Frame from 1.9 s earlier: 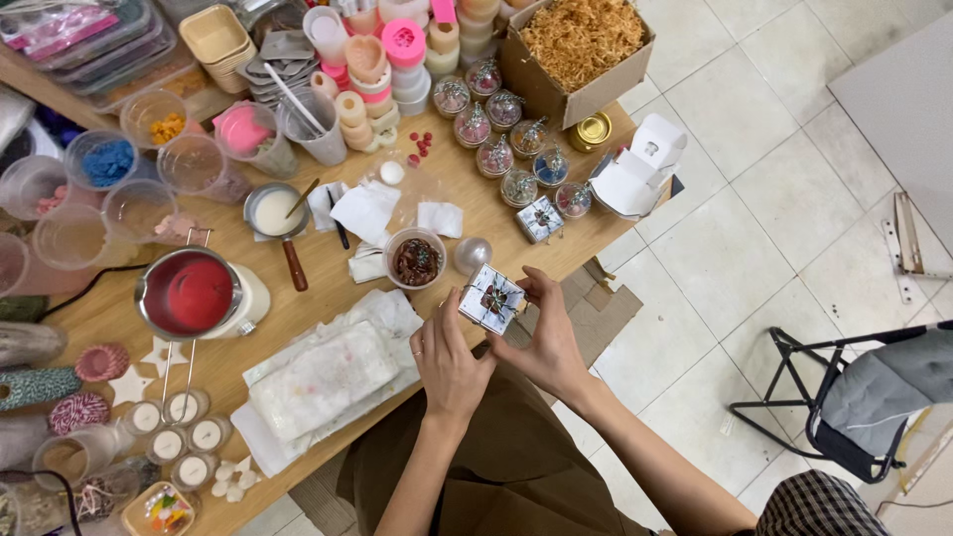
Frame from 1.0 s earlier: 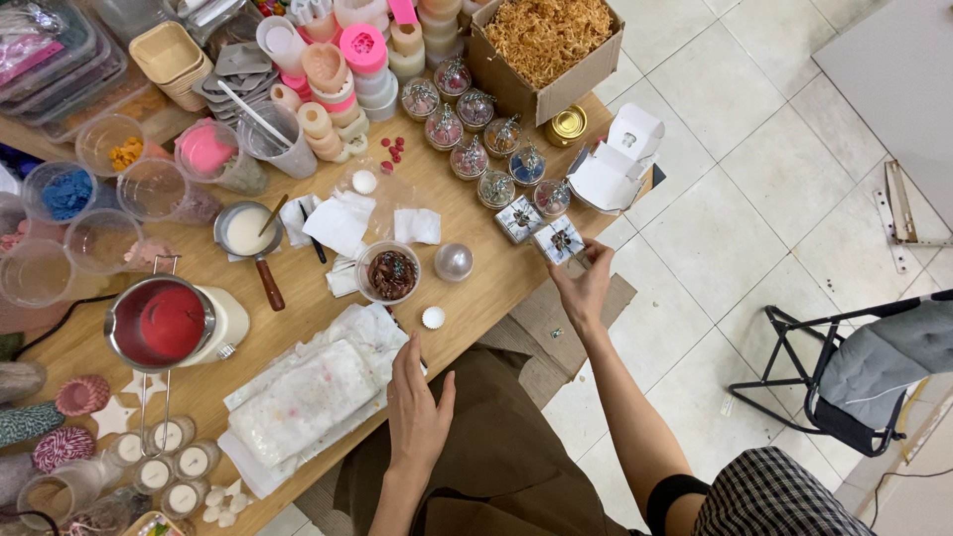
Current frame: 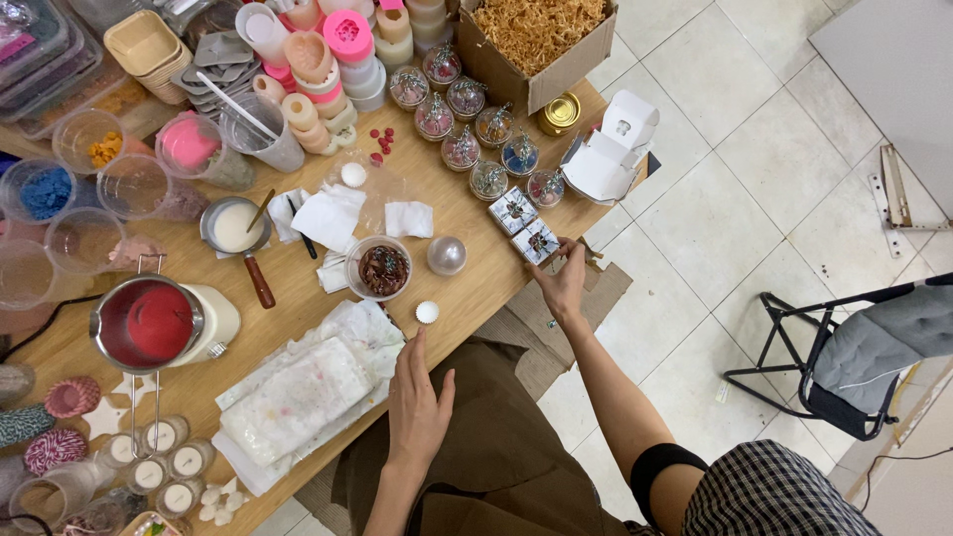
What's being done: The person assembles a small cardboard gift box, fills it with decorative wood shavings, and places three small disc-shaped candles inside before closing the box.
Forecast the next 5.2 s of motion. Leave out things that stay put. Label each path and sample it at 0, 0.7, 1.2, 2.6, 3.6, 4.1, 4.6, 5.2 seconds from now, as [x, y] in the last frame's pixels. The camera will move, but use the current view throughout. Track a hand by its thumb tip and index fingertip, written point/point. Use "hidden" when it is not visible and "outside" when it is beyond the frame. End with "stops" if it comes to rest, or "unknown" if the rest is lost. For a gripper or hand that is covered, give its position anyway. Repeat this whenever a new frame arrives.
foldable white and blue-grey box with cutout lid: hidden hidden hidden hidden [644, 122] [625, 126] [616, 128] [640, 119]
unfolded white cardboard box blank: [610, 149] [614, 157] [612, 157] [624, 152] [608, 131] [596, 124] [601, 112] [592, 169]
left hand: [450, 371]/[418, 329] [450, 372]/[421, 332] [450, 372]/[422, 331] [450, 378]/[426, 340] [447, 380]/[428, 340] [449, 383]/[431, 343] [449, 384]/[431, 346] [450, 387]/[438, 358]
right hand: [528, 264]/[560, 246] [622, 195]/[640, 204] [635, 197]/[646, 197] [651, 178]/[662, 173] [645, 141]/[636, 152] [590, 142]/[597, 146] [619, 144]/[618, 128] [653, 128]/[645, 126]

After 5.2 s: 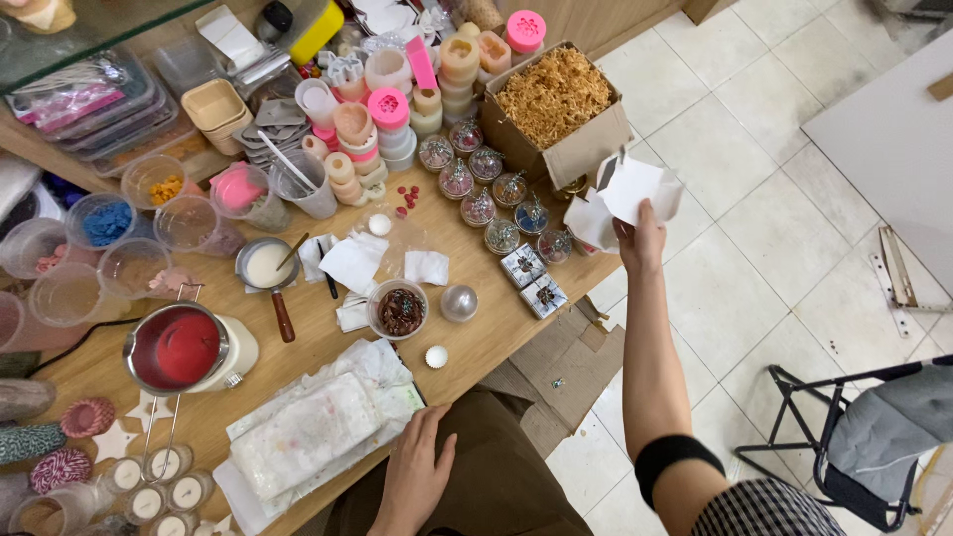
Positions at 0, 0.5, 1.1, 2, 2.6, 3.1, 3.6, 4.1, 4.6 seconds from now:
foldable white and blue-grey box with cutout lid: [636, 189] [407, 309] [283, 439] [258, 491] [269, 468] [323, 433] [319, 433] [306, 451] [312, 427]
left hand: [453, 436]/[443, 407] [420, 451]/[306, 368] outside/[216, 506] outside outside/[132, 531] [358, 508]/[211, 481] [304, 520]/[240, 473] outside/[249, 470] [301, 472]/[277, 435]
right hand: [647, 197]/[641, 195] [440, 321]/[434, 311] [331, 460]/[326, 391] [302, 533]/[302, 426] [320, 454]/[300, 392] [348, 436]/[324, 406] [319, 434]/[318, 385] [291, 471]/[294, 406] [321, 439]/[322, 425]

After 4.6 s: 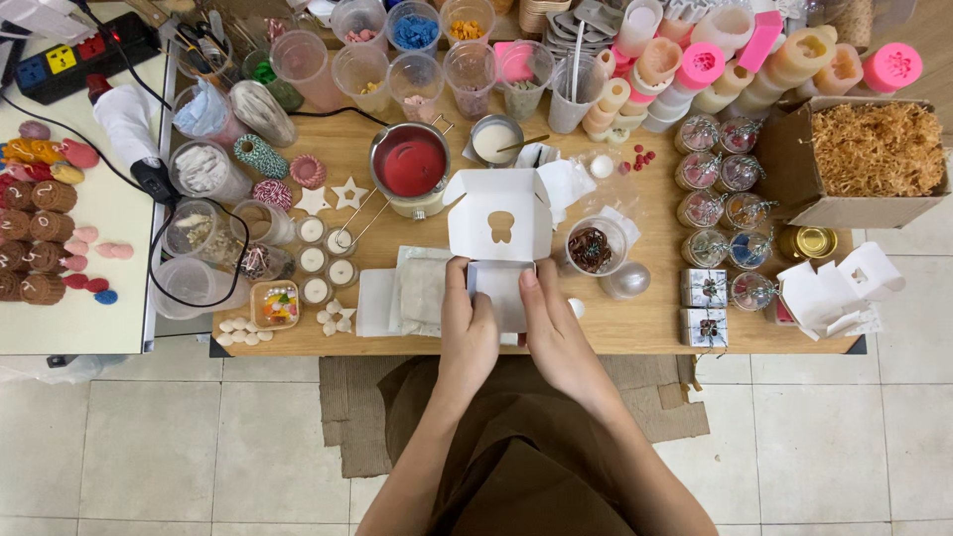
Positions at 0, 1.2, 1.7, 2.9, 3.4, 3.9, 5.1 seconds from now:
foldable white and blue-grey box with cutout lid: [500, 268] [479, 276] [469, 283] [453, 256] stops
clump of wood shavings: hidden hidden hidden hidden hidden [890, 138] outside
left hand: [479, 293]/[479, 253] [470, 297]/[458, 267] [462, 301]/[447, 271] [488, 295]/[474, 270] [551, 303]/[550, 273] [584, 305]/[589, 272] [605, 234]/[607, 216]
right hand: [533, 277]/[518, 271] [490, 289]/[474, 263] [480, 291]/[471, 257] [816, 187]/[846, 167] [835, 157]/[867, 100] [846, 156]/[893, 113] outside

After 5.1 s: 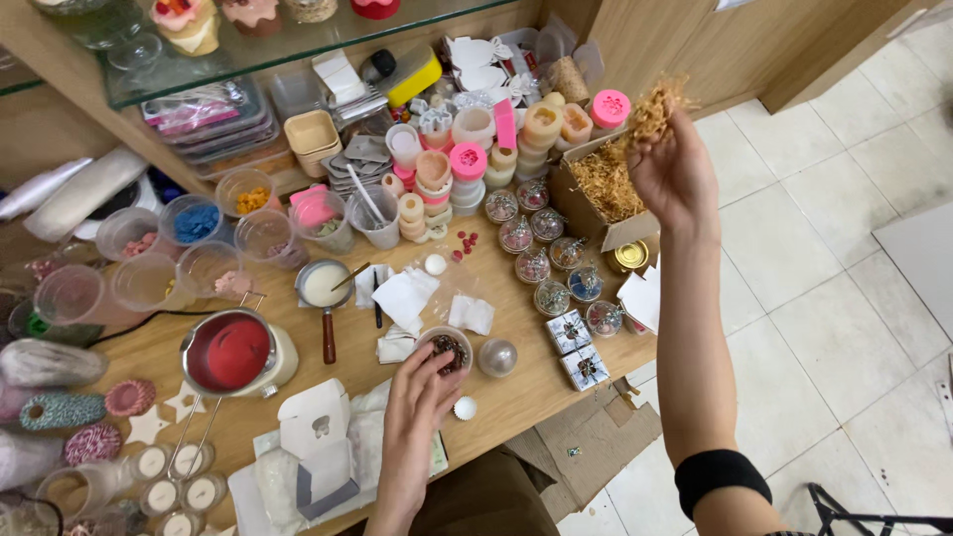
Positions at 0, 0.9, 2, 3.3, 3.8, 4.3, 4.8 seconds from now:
clump of wood shavings: [657, 112] [309, 471] [360, 508] [356, 467] [388, 444] [358, 440] [354, 455]
left hand: [426, 377]/[430, 348] [302, 425]/[339, 426] [354, 459]/[379, 433] [350, 474]/[359, 440] [385, 442]/[383, 433] [356, 464]/[350, 449] [355, 467]/[356, 456]
right hand: [677, 103]/[660, 98] [484, 360]/[486, 321] [475, 345]/[478, 343] [609, 196]/[618, 187] [414, 440]/[400, 410] [384, 463]/[376, 447] [366, 469]/[358, 442]

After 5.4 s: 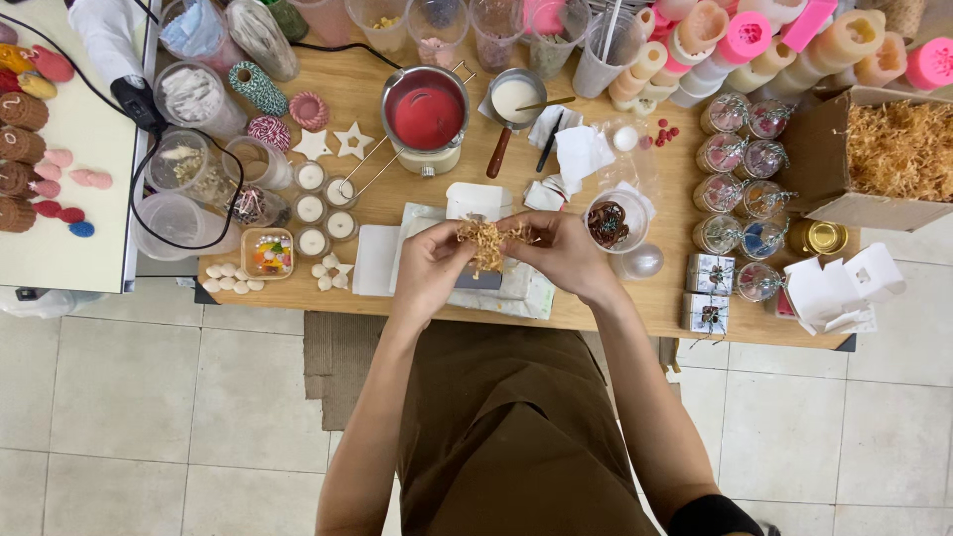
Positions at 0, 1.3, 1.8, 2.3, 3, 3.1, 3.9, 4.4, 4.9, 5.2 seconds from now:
clump of wood shavings: [490, 241] [497, 228] [479, 274] stops
left hand: [477, 242]/[482, 230] [481, 285]/[459, 261] [488, 295]/[454, 266] [487, 298]/[474, 276] [489, 297]/[477, 286] [489, 296]/[477, 282] [487, 294]/[478, 283] [490, 297]/[475, 282] [490, 294]/[478, 289] [489, 297]/[480, 274]
right hand: [502, 250]/[498, 230] [516, 237]/[512, 217] [494, 282]/[491, 258] [505, 273]/[506, 261] [521, 266]/[525, 244] [517, 270]/[521, 252] [495, 275]/[482, 249] [499, 282]/[497, 265] [501, 289]/[500, 275] [503, 276]/[495, 260]

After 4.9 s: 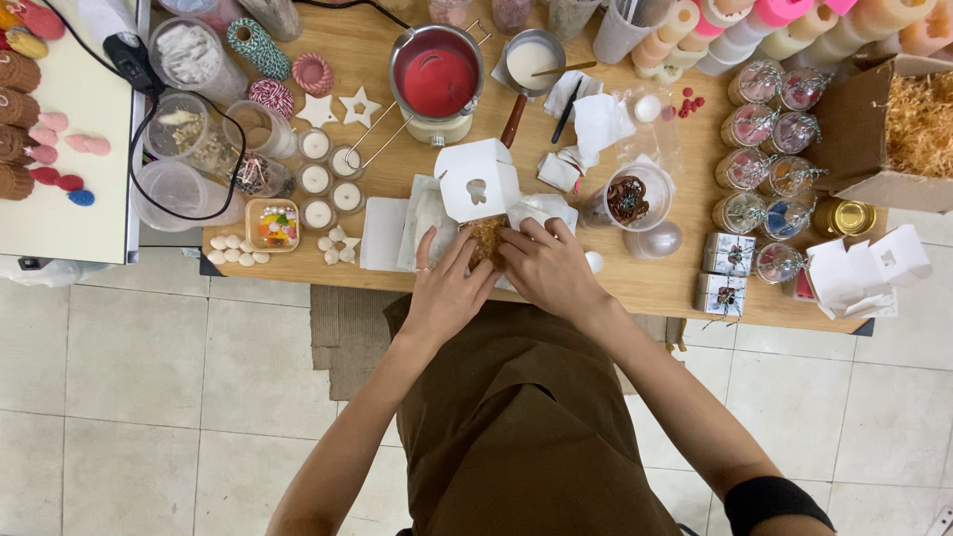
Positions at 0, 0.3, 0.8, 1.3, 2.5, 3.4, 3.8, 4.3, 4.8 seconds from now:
stack of small white fluted paper cups: [594, 262] [594, 262] [594, 262] [594, 262] [594, 262] [583, 247] [588, 284] [616, 282] [697, 256]
left hand: [496, 271]/[484, 266] [495, 274]/[486, 250] [495, 291]/[483, 263] [493, 287]/[478, 259] [488, 292]/[479, 277] [537, 306]/[544, 287] [588, 321]/[583, 252] [604, 316]/[616, 256] [611, 312]/[603, 288]
right hand: [508, 267]/[507, 252] [510, 253]/[501, 236] [507, 255]/[504, 233] [512, 251]/[506, 232] [633, 245]/[637, 244] [591, 245]/[604, 223] [588, 283]/[603, 270] [618, 282]/[633, 235] [693, 253]/[693, 232]

